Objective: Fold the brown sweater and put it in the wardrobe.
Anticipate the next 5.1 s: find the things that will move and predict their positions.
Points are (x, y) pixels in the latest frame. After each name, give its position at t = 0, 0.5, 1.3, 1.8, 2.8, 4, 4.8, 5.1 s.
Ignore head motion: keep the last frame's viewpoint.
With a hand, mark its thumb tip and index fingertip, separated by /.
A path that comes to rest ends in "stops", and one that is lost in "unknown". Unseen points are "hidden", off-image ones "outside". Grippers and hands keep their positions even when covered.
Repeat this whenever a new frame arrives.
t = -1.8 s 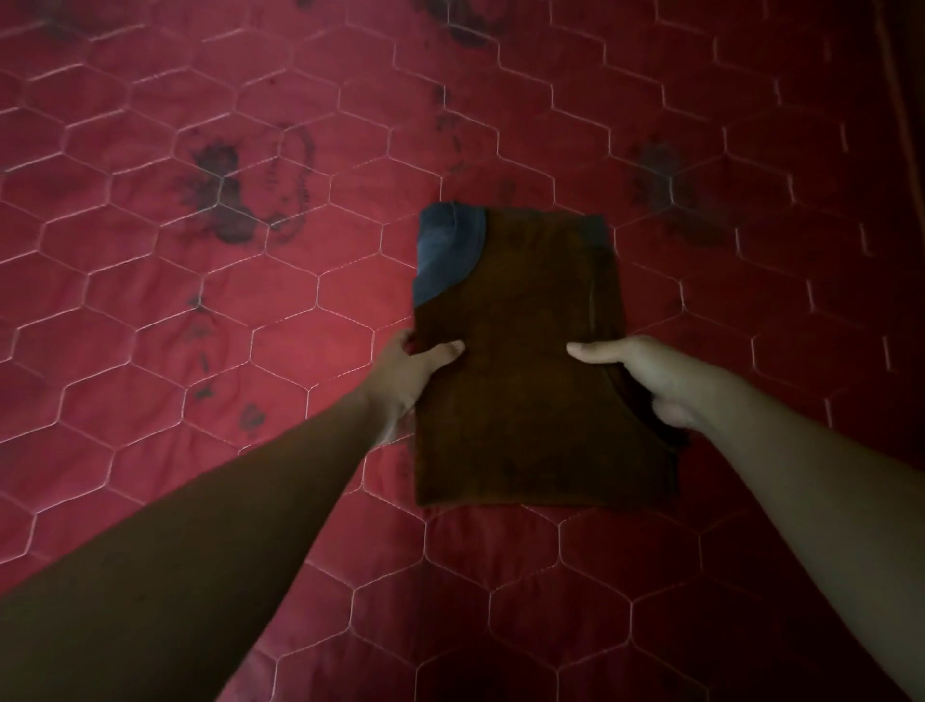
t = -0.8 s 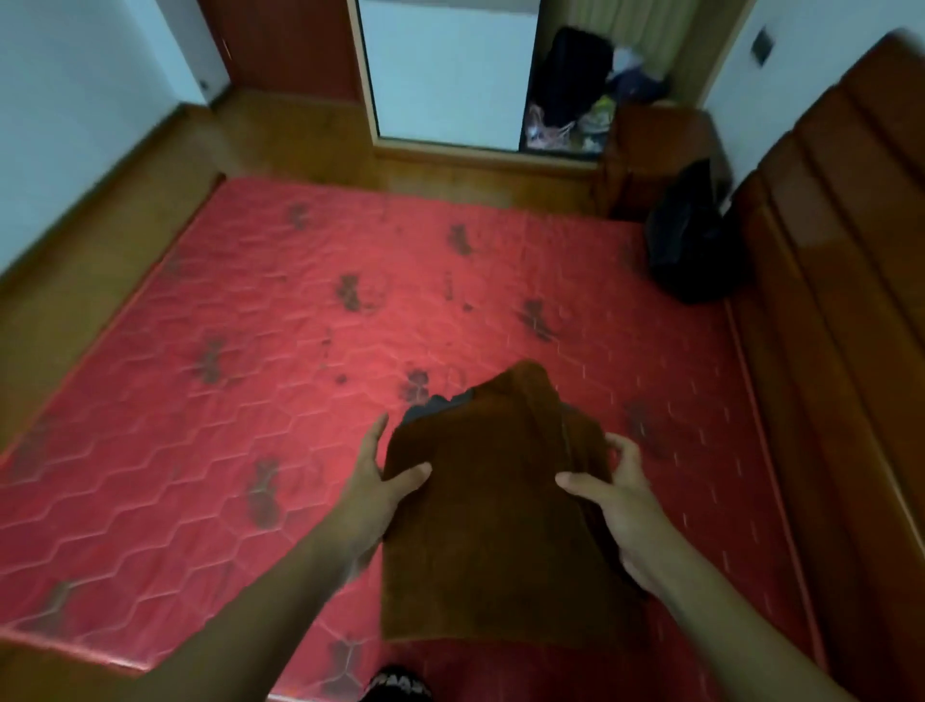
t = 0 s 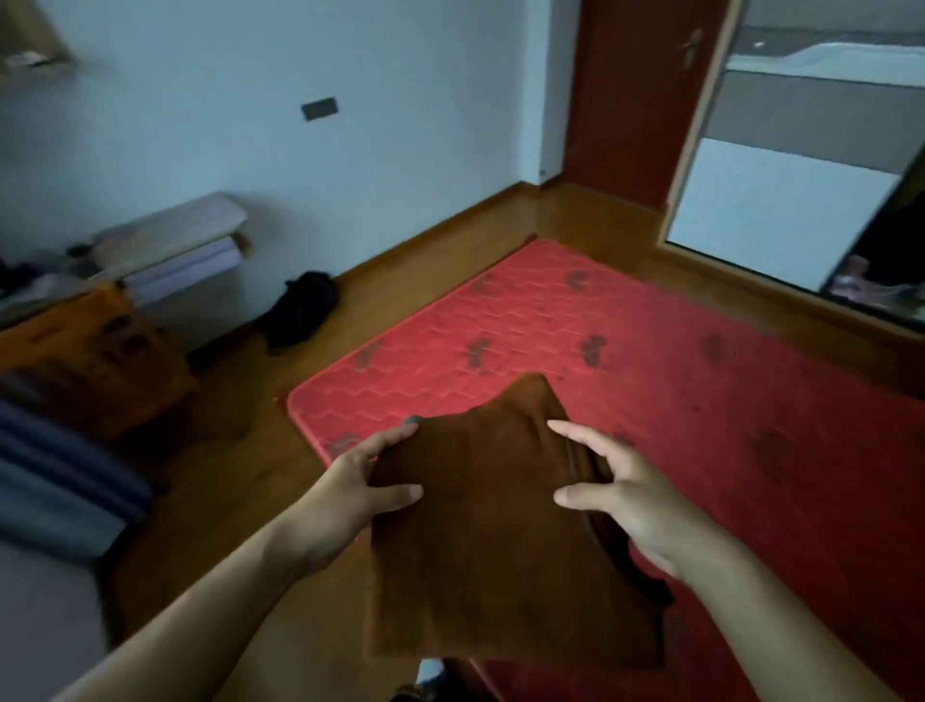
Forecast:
folded brown sweater: (499, 536) (155, 564) (44, 356) (83, 245) (166, 162) (397, 87) (529, 67) (574, 69)
left hand: (424, 496)/(422, 430) (72, 549)/(73, 481) outside (47, 239)/(39, 216) (154, 151)/(157, 133) (392, 77)/(401, 68) (527, 59)/(537, 48) (577, 60)/(589, 50)
right hand: (556, 499)/(545, 424) (211, 493)/(195, 428) (87, 318)/(70, 277) (120, 224)/(104, 191) (188, 146)/(191, 126) (416, 83)/(420, 64) (544, 68)/(552, 56) (589, 69)/(601, 58)

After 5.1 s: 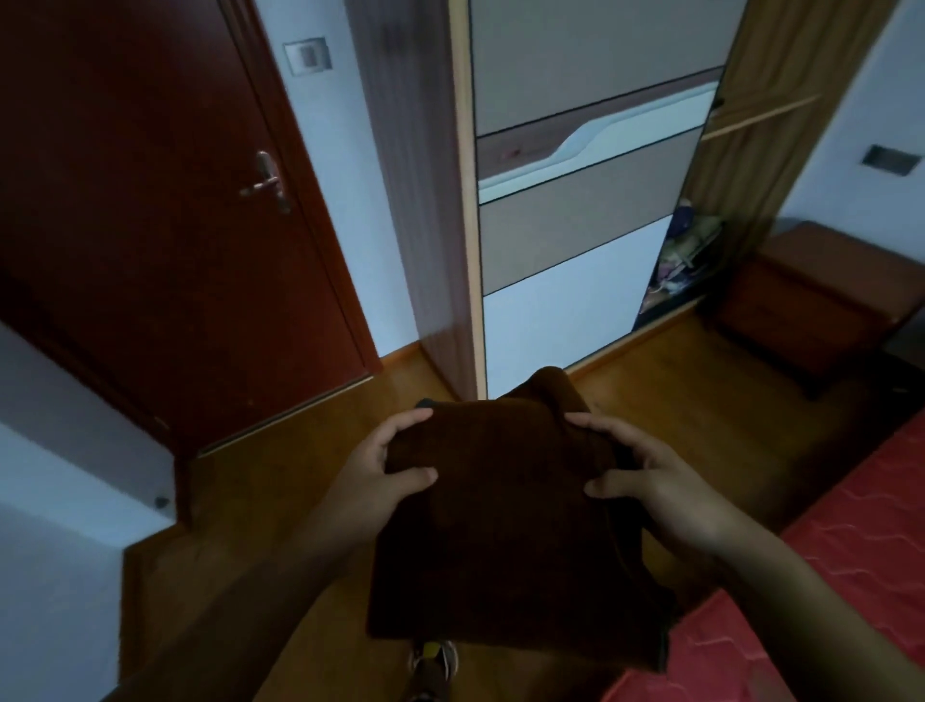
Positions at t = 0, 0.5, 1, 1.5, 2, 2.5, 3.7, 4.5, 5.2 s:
folded brown sweater: (513, 524) (571, 298) (726, 233) (839, 162) (880, 107) (890, 69) (755, 56) (721, 90) (728, 85)
left hand: (437, 473)/(436, 411) (540, 279)/(556, 246) (694, 221)/(713, 197) (795, 163)/(809, 144) (840, 110)/(854, 95) (842, 75)/(846, 59) (734, 60)/(716, 51) (725, 104)/(702, 102) (742, 106)/(716, 107)
right hand: (585, 484)/(568, 419) (632, 317)/(644, 276) (779, 261)/(794, 230) (886, 178)/(899, 151) (920, 119)/(924, 92) (910, 73)/(902, 53) (764, 54)/(755, 40) (724, 99)/(713, 93) (739, 105)/(728, 105)

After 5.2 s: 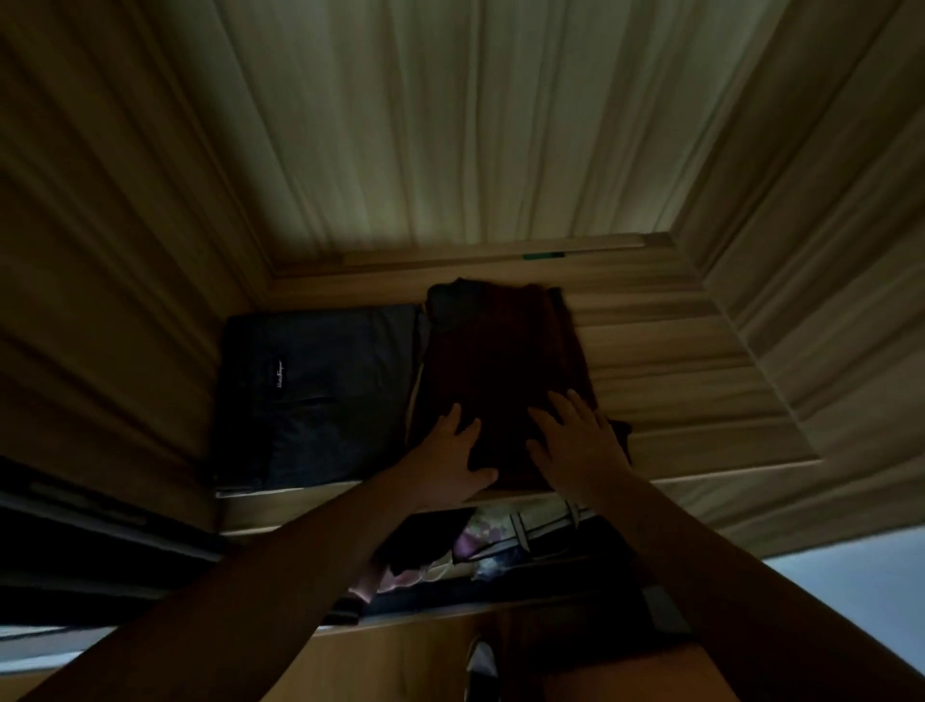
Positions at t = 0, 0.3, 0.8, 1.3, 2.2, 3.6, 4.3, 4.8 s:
white and taupe sliding wardrobe door: (32, 509) (32, 509) (32, 509) (32, 509) outside (6, 276) (389, 251) (555, 225)
left hand: (500, 467)/(478, 413) (452, 536)/(445, 523) outside outside outside (6, 593)/outside (546, 482)/(824, 394) (792, 464)/outside
right hand: (528, 440)/(531, 406) (522, 527)/(536, 529) outside outside outside (456, 482)/(511, 389) (816, 494)/outside (895, 460)/outside

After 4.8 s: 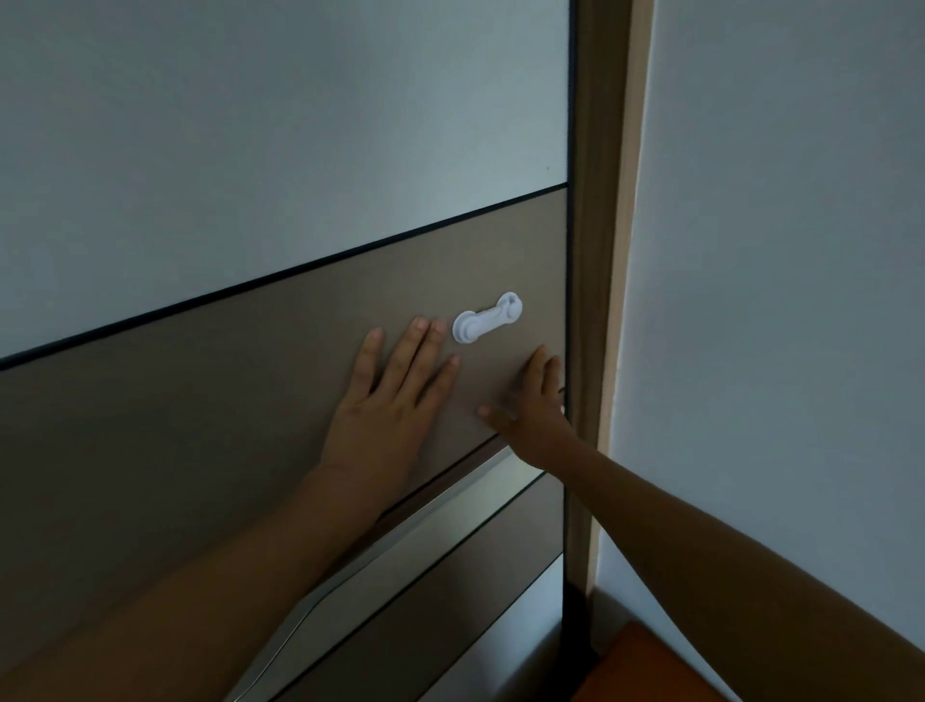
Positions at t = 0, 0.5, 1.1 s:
white and taupe sliding wardrobe door: (303, 384) (361, 360) (363, 361)
left hand: (407, 429)/(444, 346) (471, 396)/(493, 325) (474, 390)/(497, 347)
right hand: (475, 411)/(544, 352) (509, 389)/(574, 333) (538, 390)/(574, 335)

